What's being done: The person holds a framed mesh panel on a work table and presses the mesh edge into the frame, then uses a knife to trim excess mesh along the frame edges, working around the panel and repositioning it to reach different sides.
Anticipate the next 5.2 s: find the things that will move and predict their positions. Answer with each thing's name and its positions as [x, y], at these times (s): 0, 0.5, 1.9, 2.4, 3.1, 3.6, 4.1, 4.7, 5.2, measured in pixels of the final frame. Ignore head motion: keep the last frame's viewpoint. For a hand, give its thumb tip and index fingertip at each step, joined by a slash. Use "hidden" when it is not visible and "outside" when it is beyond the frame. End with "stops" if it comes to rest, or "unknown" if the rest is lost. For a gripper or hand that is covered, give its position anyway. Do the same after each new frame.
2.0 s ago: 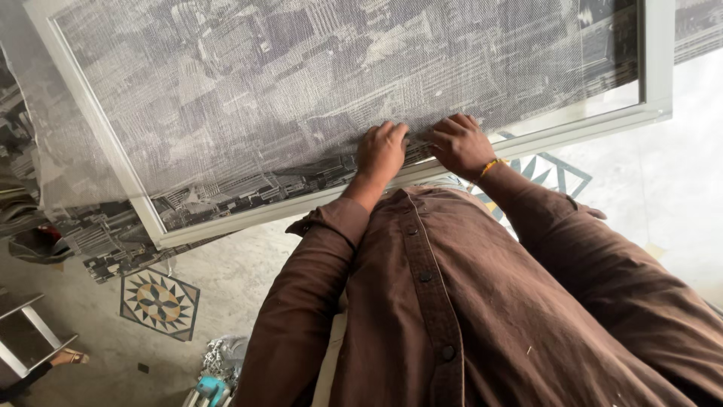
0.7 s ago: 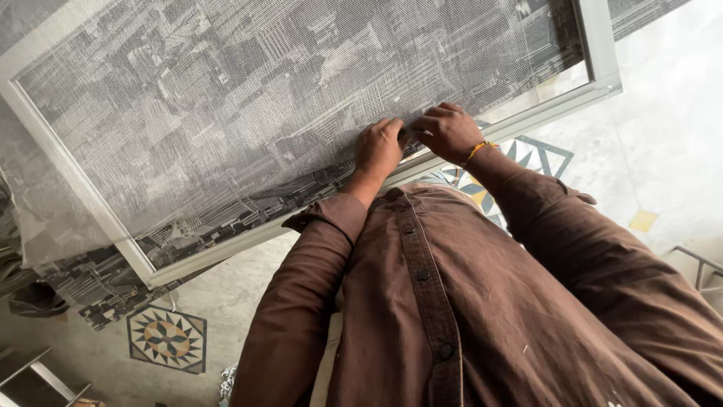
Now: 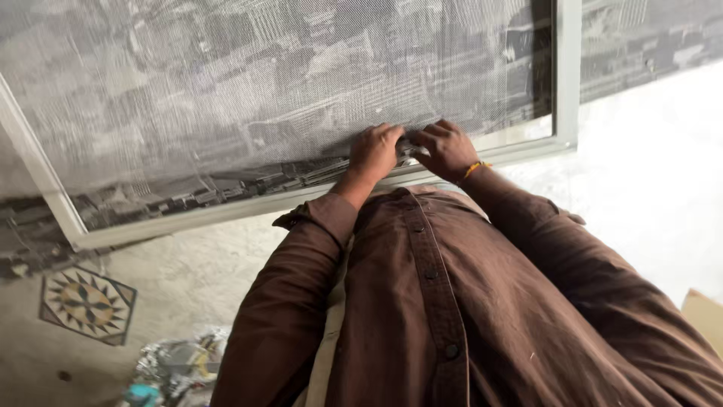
grey wire mesh sheet: [271, 68] [265, 73] [249, 59] [250, 61] [249, 63] [249, 62] [245, 69] [304, 32] [384, 15]
left hand: [392, 141]/[401, 133] [403, 137]/[408, 130] [427, 135]/[427, 129] [429, 127]/[427, 123] [445, 131]/[439, 124] [452, 129]/[434, 124] [393, 154]/[379, 124] [268, 162]/[241, 127] [355, 132]/[350, 118]
right hand: [412, 154]/[412, 140] [418, 140]/[422, 135] [444, 147]/[446, 136] [460, 137]/[460, 132] [458, 134]/[461, 125] [468, 125]/[469, 124] [465, 123]/[482, 111] [671, 30]/outside unknown

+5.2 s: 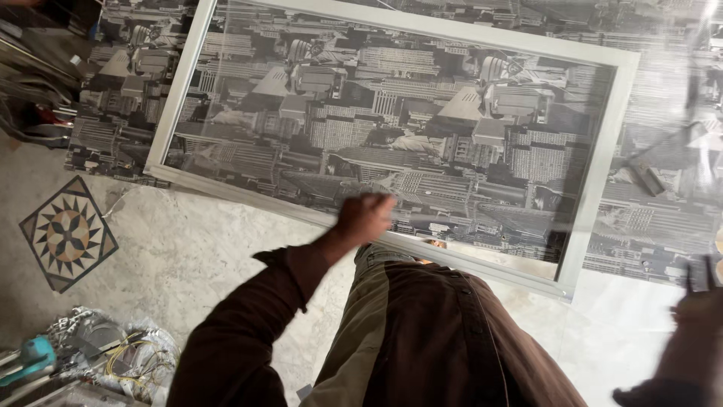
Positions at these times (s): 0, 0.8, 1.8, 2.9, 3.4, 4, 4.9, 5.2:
grey wire mesh sheet: [452, 147] [437, 152] [321, 150] [317, 145] [340, 132] [354, 141] [350, 158] [344, 164]
left hand: [387, 216]/[389, 202] [283, 169]/[254, 149] [238, 280]/[238, 276] [383, 227]/[375, 229] [267, 209]/[263, 210] [273, 203]/[264, 219] [447, 273]/[444, 269] [445, 268]/[440, 266]

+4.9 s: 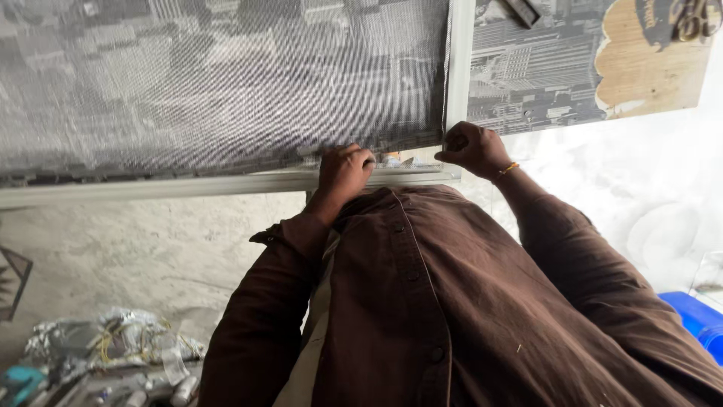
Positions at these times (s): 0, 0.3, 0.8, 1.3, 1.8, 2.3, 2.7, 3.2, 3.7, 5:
grey wire mesh sheet: [215, 74] [215, 87] [214, 86] [214, 90] [256, 118] [282, 113] [299, 109] [300, 103] [288, 100] [286, 78]
white rectangular window frame: [209, 68] [209, 68] [209, 68] [209, 68] [209, 68] [209, 68] [209, 68] [209, 68] [289, 99] [281, 73]
metal try square: [520, 10] [520, 10] [520, 10] [520, 10] outside [498, 55] [415, 117] [423, 129] [436, 116] [400, 67]
left hand: [374, 164]/[369, 161] [370, 160]/[365, 160] [372, 162]/[369, 159] [380, 161]/[375, 154] [394, 181]/[373, 148] [409, 178]/[395, 146] [429, 181]/[406, 156] [413, 169]/[409, 160] [411, 160]/[406, 159] [412, 168]/[390, 135]
right hand: [437, 156]/[450, 143] [433, 159]/[435, 142] [438, 155]/[438, 154] [482, 60]/[478, 54] outside [559, 18]/[550, 28] [434, 94]/[440, 80] [443, 127]/[452, 117] [446, 111]/[453, 97] [433, 80]/[445, 60]

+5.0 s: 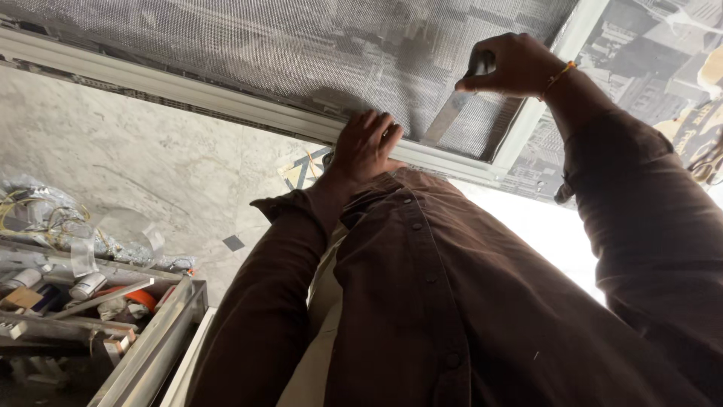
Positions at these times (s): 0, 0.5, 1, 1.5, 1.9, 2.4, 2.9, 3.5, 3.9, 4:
grey wire mesh sheet: [328, 47] [312, 36] [353, 53] [408, 69] [420, 70] [430, 64] [429, 64] [433, 51] stops
white rectangular window frame: [328, 45] [432, 59] stops
metal try square: [455, 104] [449, 140] [489, 133] [486, 99] [478, 109] [496, 117] [499, 126] [497, 64] [428, 78] [414, 71]
left hand: [402, 167]/[396, 127] [415, 173]/[410, 142] [444, 171]/[441, 139] [455, 156]/[440, 142] [453, 161]/[430, 145] [435, 163]/[420, 139] [433, 167]/[419, 138] [414, 161]/[391, 109] [286, 81]/[222, 86] [288, 81]/[231, 87]
right hand: [459, 93]/[479, 77] [451, 135]/[472, 121] [490, 115]/[506, 103] [487, 90]/[502, 75] [475, 102]/[491, 92] [495, 106]/[511, 88] [499, 122]/[511, 112] [523, 57]/[532, 50] [446, 60]/[456, 56] [433, 50]/[445, 43]

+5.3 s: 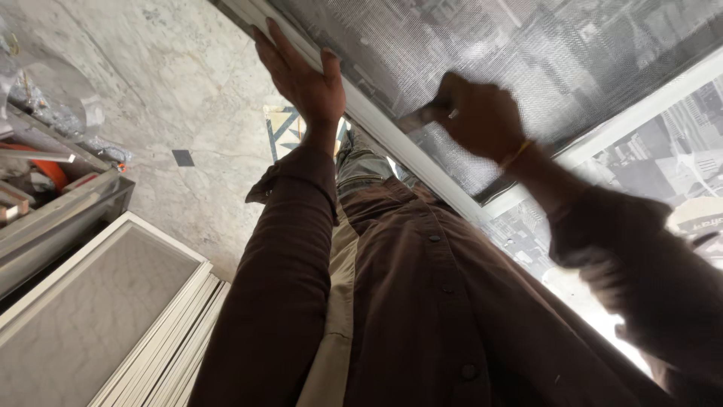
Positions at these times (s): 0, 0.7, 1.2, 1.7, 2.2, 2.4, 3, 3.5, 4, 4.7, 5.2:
metal try square: [423, 115] [442, 129] [465, 152] [475, 115] [389, 22] [390, 31] [372, 46] [383, 66] [390, 90] [427, 111] [435, 140]
left hand: [327, 52]/[269, 26] [318, 42]/[259, 16] [312, 38]/[254, 11] [309, 24]/outside [308, 3]/outside [315, 15]/outside [303, 12]/outside [294, 13]/outside [291, 13]/outside [284, 5]/outside outside
right hand: [427, 110]/[445, 102] [443, 125]/[460, 114] [465, 146]/[482, 143] [509, 113]/[514, 113] outside [412, 1]/outside [382, 31]/[397, 22] [395, 54]/[408, 48] [405, 81]/[421, 75] [435, 97]/[448, 94] [442, 136]/[457, 133]

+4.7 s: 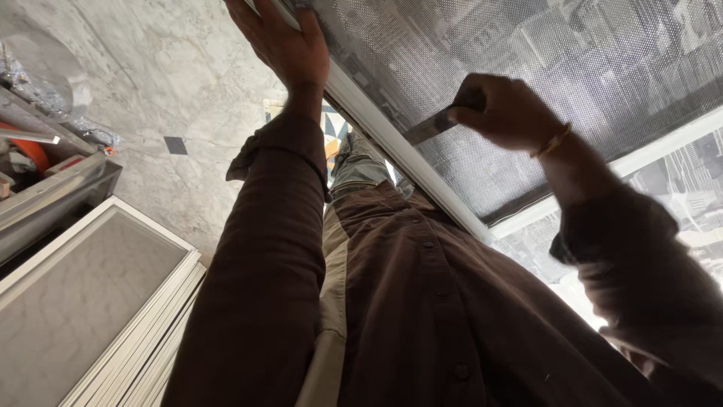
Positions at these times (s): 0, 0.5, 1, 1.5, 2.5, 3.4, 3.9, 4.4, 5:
metal try square: [436, 124] [441, 154] [449, 106] [439, 123] [492, 178] [430, 73] [457, 115] [449, 67] outside
left hand: [298, 4]/outside outside outside outside outside unknown
right hand: [445, 113]/[458, 110] [449, 151]/[463, 148] [475, 97]/[483, 96] [463, 114]/[471, 112] [509, 163]/[518, 159] [451, 55]/[460, 54] [482, 104]/[491, 104] [482, 53]/[488, 59] outside

